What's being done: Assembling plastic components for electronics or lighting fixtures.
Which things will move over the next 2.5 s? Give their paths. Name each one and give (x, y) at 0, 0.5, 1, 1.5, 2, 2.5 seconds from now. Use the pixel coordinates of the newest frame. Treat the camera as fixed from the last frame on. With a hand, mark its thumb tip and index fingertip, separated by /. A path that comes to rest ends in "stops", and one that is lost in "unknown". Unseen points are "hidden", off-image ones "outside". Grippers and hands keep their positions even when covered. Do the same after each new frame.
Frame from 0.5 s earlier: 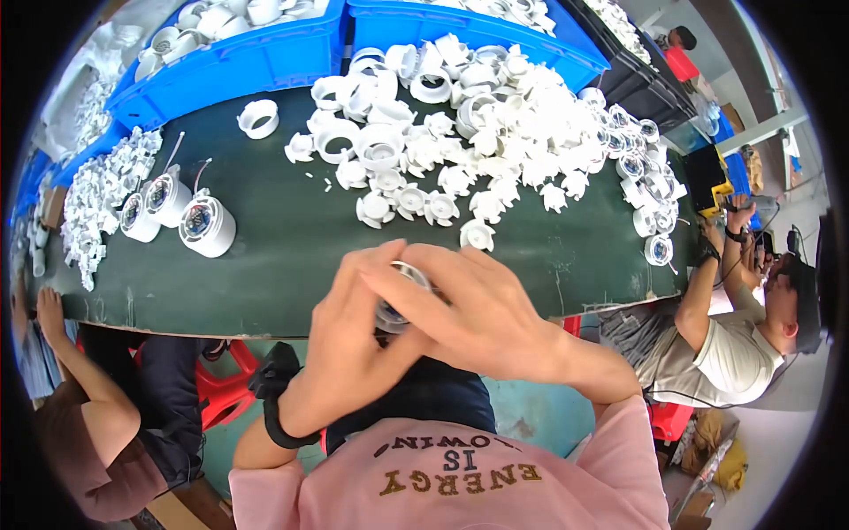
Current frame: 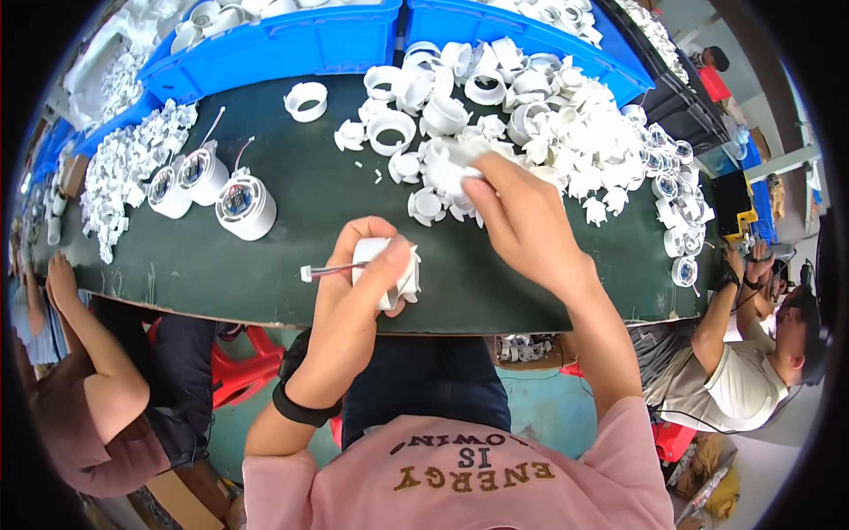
white lamp module with wire: (385, 272) (428, 317) (456, 332) (511, 294) (500, 311) (505, 320)
white plastic ring housing: (454, 172) (488, 325) (506, 337) (526, 261) (497, 281) (499, 283)
left hand: (383, 241)/(403, 226) (424, 280)/(439, 276) (465, 321)/(461, 291) (501, 356)/(500, 248) (326, 30)/(341, 6) (351, 26)/(342, 18)
right hand: (471, 192)/(482, 187) (462, 346)/(476, 278) (467, 359)/(486, 293) (479, 311)/(527, 235) (472, 334)/(505, 269) (474, 341)/(504, 272)

